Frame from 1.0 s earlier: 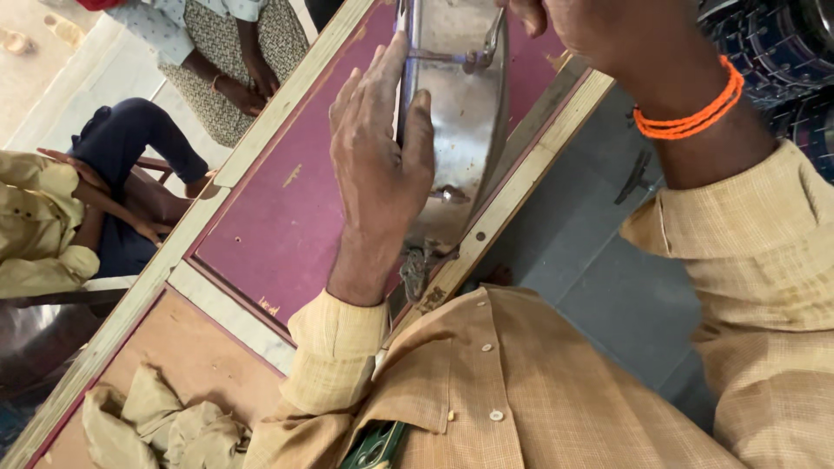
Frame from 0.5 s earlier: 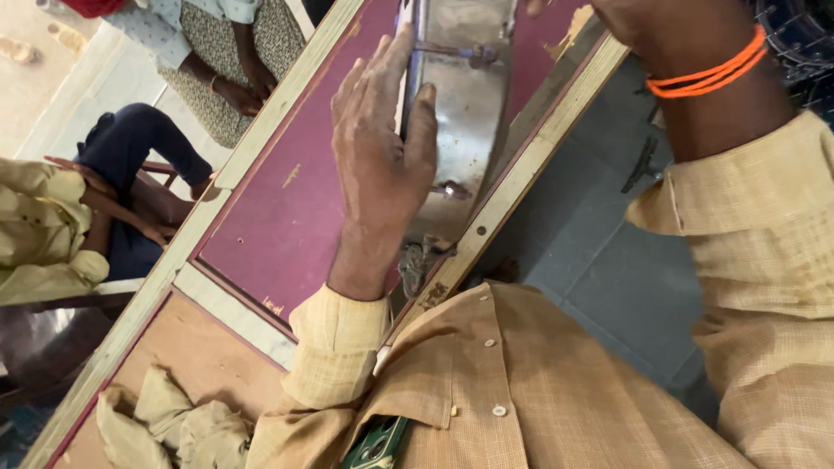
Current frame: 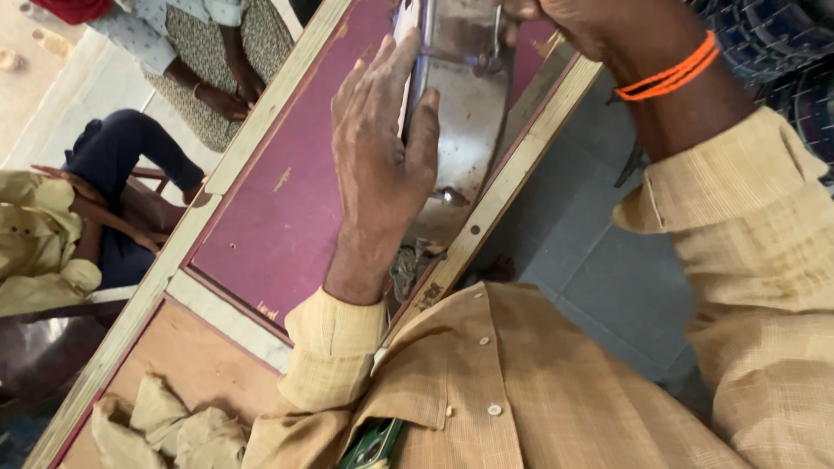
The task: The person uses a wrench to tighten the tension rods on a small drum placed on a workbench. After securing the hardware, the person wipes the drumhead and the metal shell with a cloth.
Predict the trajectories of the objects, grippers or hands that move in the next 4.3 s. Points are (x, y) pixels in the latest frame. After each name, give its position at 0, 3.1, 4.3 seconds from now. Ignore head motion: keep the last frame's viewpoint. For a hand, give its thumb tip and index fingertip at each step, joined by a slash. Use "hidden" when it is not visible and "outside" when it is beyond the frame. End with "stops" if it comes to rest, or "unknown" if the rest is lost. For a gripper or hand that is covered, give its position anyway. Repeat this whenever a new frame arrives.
small metal drum with white head: (456, 115) (386, 95) (376, 88)
steel wrench: (498, 22) hidden outside
left hand: (427, 96)/(409, 38) (346, 67)/(302, 12) (350, 68)/(300, 13)

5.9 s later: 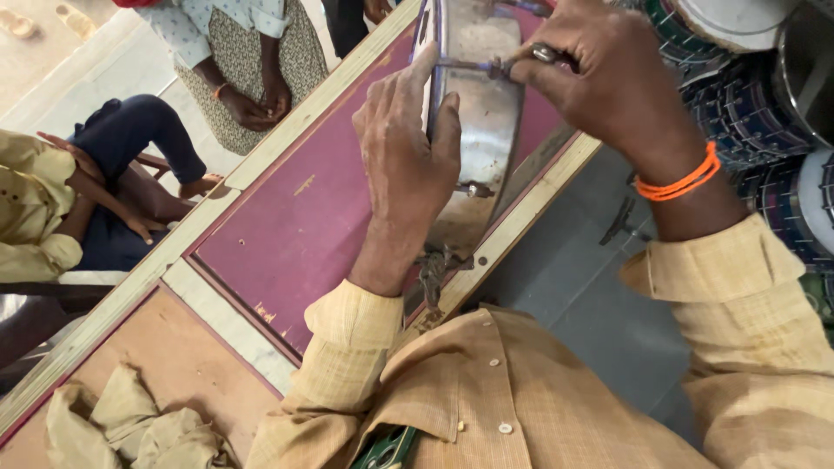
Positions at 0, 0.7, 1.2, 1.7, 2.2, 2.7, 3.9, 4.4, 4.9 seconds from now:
small metal drum with white head: (474, 124) (469, 117) (475, 114) (491, 108) (467, 114) (454, 94) (415, 151) (422, 146) (428, 147)
steel wrench: (547, 55) (547, 49) (520, 56) (558, 37) (540, 28) (542, 14) (487, 125) (489, 94) (491, 55)
left hand: (450, 94)/(428, 38) (454, 93)/(430, 32) (476, 93)/(447, 33) (459, 69)/(437, 34) (442, 62)/(417, 22) (428, 49)/(404, 7) (412, 145)/(384, 119) (410, 144)/(385, 117) (418, 148)/(392, 118)
right hand: (515, 69)/(524, 45) (517, 65)/(530, 45) (499, 62)/(510, 48) (521, 48)/(535, 34) (515, 35)/(523, 19) (508, 31)/(523, 2) (465, 126)/(463, 107) (577, 36)/(569, 31) (472, 32)/(496, 8)

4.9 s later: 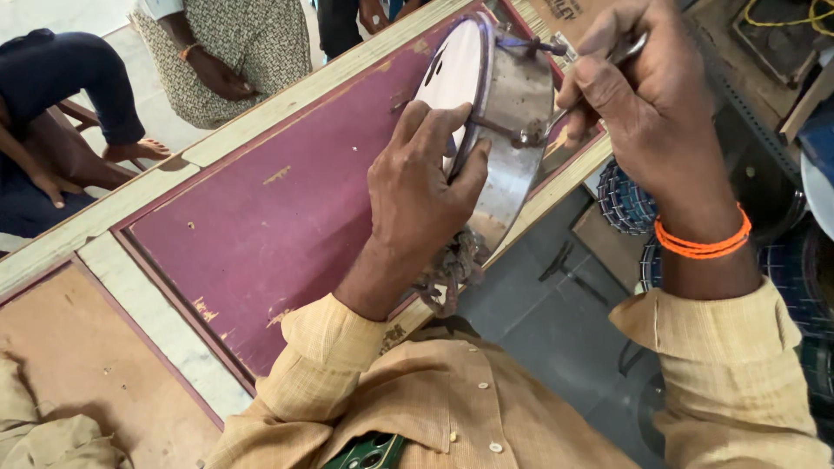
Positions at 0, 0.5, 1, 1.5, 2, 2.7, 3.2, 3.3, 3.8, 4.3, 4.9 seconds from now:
small metal drum with white head: (490, 150) (484, 133) (483, 150) (475, 155) (483, 148) (455, 149) (461, 156) (460, 156) (471, 157) (481, 130) (480, 131)
steel wrench: (589, 86) (593, 83) (597, 80) (570, 93) (608, 87) (570, 89) (585, 91) (581, 92) (582, 92) (588, 81) (596, 66)
left hand: (480, 148)/(465, 112) (481, 124)/(458, 96) (485, 131)/(469, 98) (491, 138)/(475, 105) (483, 134)/(470, 101) (491, 150)/(481, 113) (490, 147)/(476, 111) (491, 150)/(477, 114) (490, 152)/(479, 116) (485, 112)/(469, 81) (486, 110)/(471, 79)
right hand: (588, 60)/(603, 50) (514, 170)/(513, 160) (611, 43)/(615, 49) (572, 55)/(572, 65) (640, 64)/(625, 67) (564, 43)/(566, 51) (589, 45)/(586, 65) (585, 48)/(584, 63) (583, 52)/(586, 60) (492, 201)/(479, 196) (600, 31)/(609, 34)

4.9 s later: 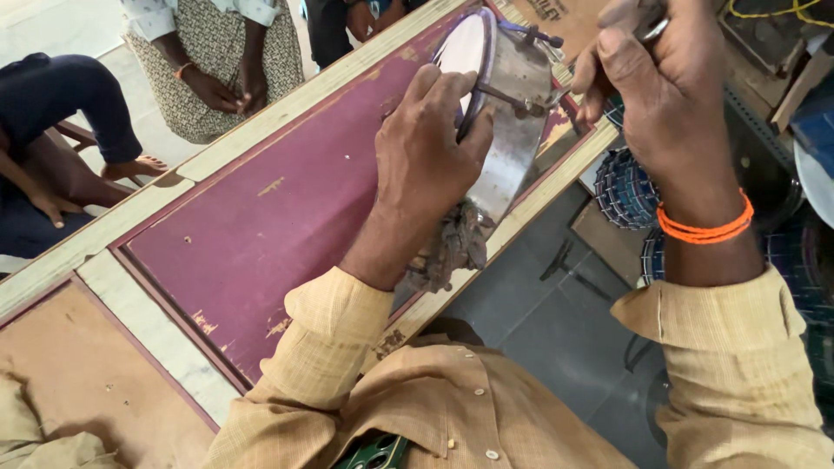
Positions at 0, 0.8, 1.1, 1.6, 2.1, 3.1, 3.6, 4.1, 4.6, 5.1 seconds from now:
small metal drum with white head: (485, 133) (487, 139) (484, 137) (477, 140) (471, 147) (474, 152) (472, 142) (461, 156) (472, 147) (469, 145)
steel wrench: (603, 65) (579, 99) (571, 111) (543, 95) (544, 107) (547, 108) (558, 114) (558, 111) (570, 110) (570, 116)
left hand: (490, 112)/(474, 80) (486, 108)/(471, 78) (485, 107)/(469, 76) (487, 109)/(468, 76) (486, 113)/(467, 82) (485, 117)/(467, 85) (490, 114)/(466, 97) (490, 112)/(464, 107) (502, 118)/(477, 105) (508, 118)/(482, 108)
right hand: (607, 30)/(615, 31) (613, 178)/(612, 191) (547, 118)/(551, 94) (528, 121)/(549, 87) (527, 131)/(540, 98) (527, 134)/(543, 100) (532, 135)/(547, 105) (533, 126)/(546, 115) (539, 139)/(558, 96) (545, 137)/(556, 105)

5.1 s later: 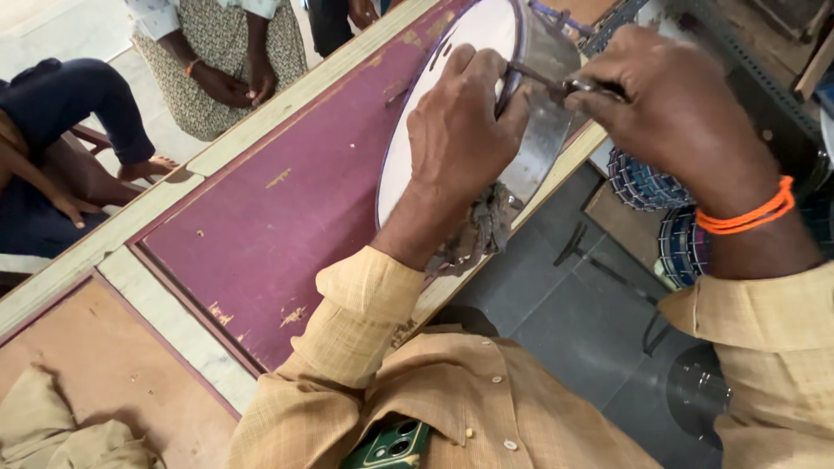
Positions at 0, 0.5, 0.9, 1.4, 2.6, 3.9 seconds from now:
steel wrench: (593, 87) (599, 75) (612, 75) (603, 87) (607, 90) (564, 105)
left hand: (526, 94)/(498, 84) (530, 88)/(502, 75) (534, 87)/(507, 77) (535, 90)/(505, 84) (532, 94)/(505, 83) (525, 111)/(500, 95)
right hand: (566, 112)/(578, 76) (571, 104)/(601, 67) (585, 110)/(610, 73) (574, 106)/(600, 80) (578, 119)/(608, 89) (537, 111)/(556, 101)

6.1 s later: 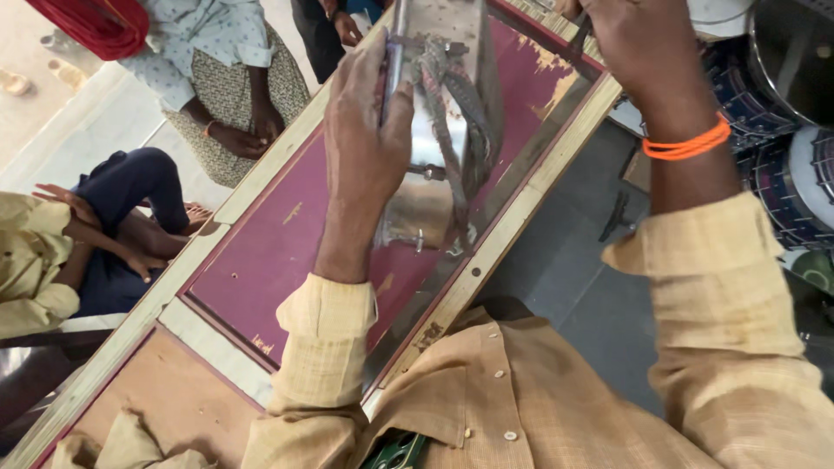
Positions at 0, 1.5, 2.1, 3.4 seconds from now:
small metal drum with white head: (437, 120) (445, 114) (453, 111) (459, 134)
left hand: (401, 85)/(382, 37) (418, 108)/(404, 55) (427, 115)/(414, 56) (450, 93)/(436, 38)

